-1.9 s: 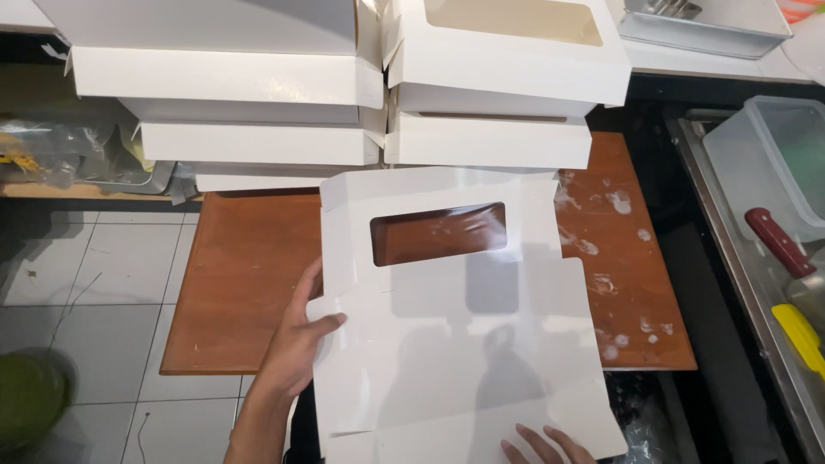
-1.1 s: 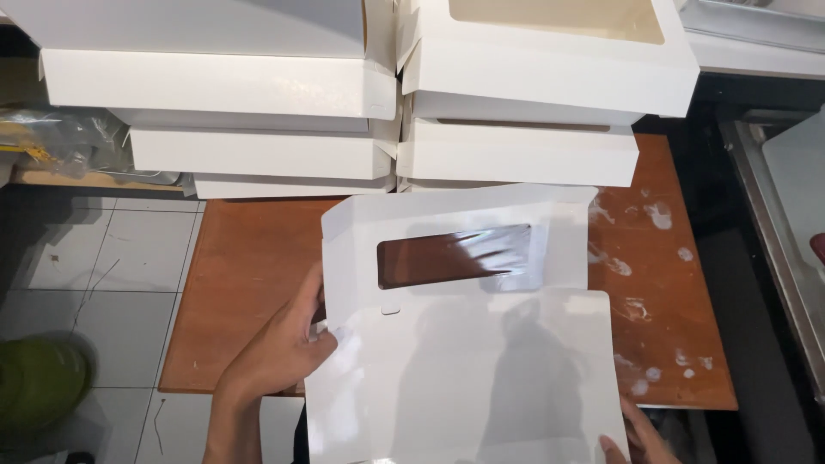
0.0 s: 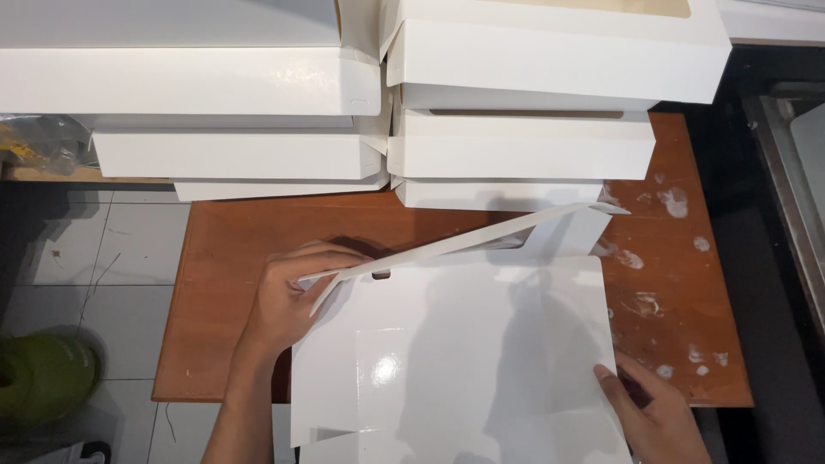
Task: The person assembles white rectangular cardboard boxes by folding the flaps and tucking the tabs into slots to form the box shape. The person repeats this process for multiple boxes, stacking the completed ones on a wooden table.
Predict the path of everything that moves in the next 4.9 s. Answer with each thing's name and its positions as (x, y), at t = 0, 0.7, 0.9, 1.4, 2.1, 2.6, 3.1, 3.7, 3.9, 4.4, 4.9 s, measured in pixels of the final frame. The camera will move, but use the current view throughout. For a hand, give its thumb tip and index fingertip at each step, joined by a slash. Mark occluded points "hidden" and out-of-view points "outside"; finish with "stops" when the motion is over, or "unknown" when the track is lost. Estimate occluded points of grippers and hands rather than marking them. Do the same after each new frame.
white cardboard box blank with window: (458, 335) (449, 318) (445, 315) (436, 313) (439, 317) (435, 319) (441, 328) (442, 335) (436, 329) (448, 337) (454, 350)
left hand: (345, 264)/(364, 265) (340, 254)/(334, 267) (339, 248)/(356, 244) (330, 242)/(345, 234) (327, 245)/(343, 238) (326, 235)/(347, 232) (337, 274)/(327, 291) (338, 285)/(307, 311) (319, 274)/(275, 219) (415, 235)/(413, 189) (427, 240)/(404, 249)
right hand: (609, 356)/(608, 335) (576, 291)/(587, 246) (575, 290)/(585, 248) (571, 291)/(572, 257) (559, 268)/(557, 251) (569, 286)/(577, 281) (554, 291)/(559, 287) (549, 287)/(573, 268) (552, 289)/(565, 276) (562, 307)/(573, 299) (575, 331)/(575, 322)

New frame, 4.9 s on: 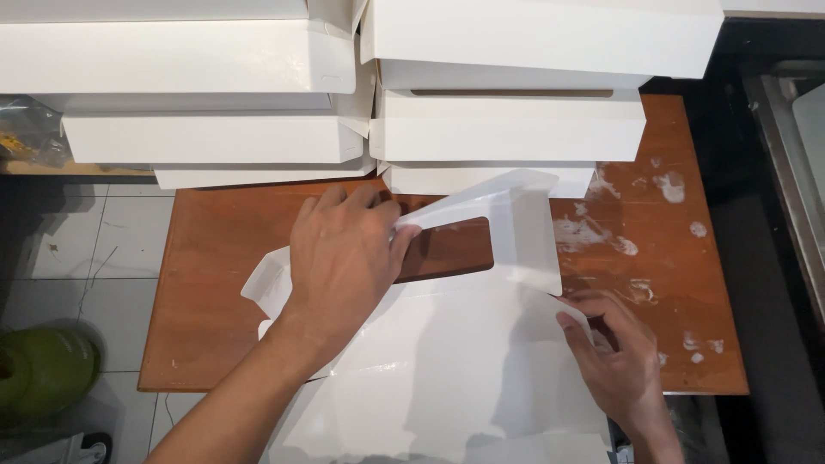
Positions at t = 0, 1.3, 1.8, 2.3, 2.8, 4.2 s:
white cardboard box blank with window: (438, 338) (422, 367) (433, 328) (436, 319) (436, 327) (415, 390)
left hand: (409, 226)/(386, 235) (200, 336)/(288, 303) (284, 303)/(301, 241) (309, 271)/(305, 299) (295, 310)/(277, 245) (274, 328)/(298, 327)
right hand: (564, 317)/(564, 308) (559, 329)/(545, 289) (571, 319)/(565, 280) (562, 331)/(564, 286) (545, 330)/(574, 283) (320, 260)/(328, 279)

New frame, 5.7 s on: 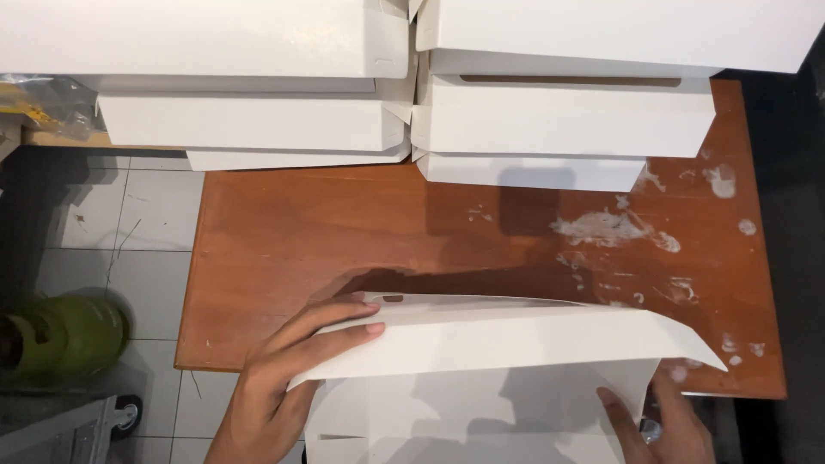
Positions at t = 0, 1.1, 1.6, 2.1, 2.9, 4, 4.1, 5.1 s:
white cardboard box blank with window: (490, 380) (485, 332) (487, 334) (498, 340) (507, 342) (479, 343) (472, 322) (481, 349)
left hand: (301, 367)/(381, 333) (344, 291)/(380, 274) (393, 387)/(418, 330) (430, 375)/(459, 319) (403, 366)/(437, 317) (303, 265)/(334, 215) (312, 280)/(336, 220) (366, 338)/(358, 315)
right hand: (611, 369)/(631, 391) (588, 301)/(607, 268) (602, 332)/(605, 311) (610, 336)/(602, 342) (623, 307)/(618, 284) (601, 284)/(586, 278) (595, 285)/(584, 277) (607, 292)/(598, 278)

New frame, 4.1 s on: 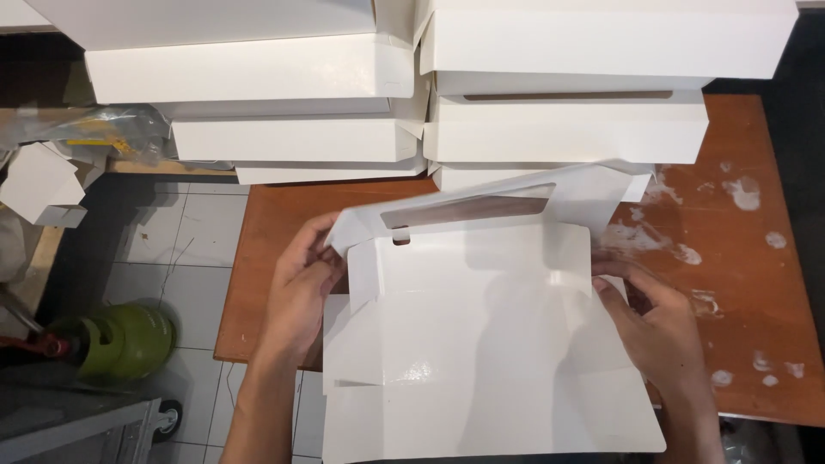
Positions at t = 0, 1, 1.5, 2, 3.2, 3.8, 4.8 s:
white cardboard box blank with window: (477, 316) (486, 343) (484, 350) (482, 316) (477, 320) (475, 309) (488, 347)
left hand: (333, 270)/(356, 218) (377, 321)/(370, 299) (400, 348)/(397, 327) (330, 248)/(337, 209) (405, 272)/(349, 272) (291, 238)/(348, 180) (365, 311)/(421, 266)
right hand: (600, 287)/(590, 279) (618, 297)/(610, 284) (623, 297)/(617, 286) (608, 312)/(600, 273) (568, 294)/(579, 305) (583, 290)/(587, 275) (623, 346)/(627, 347)

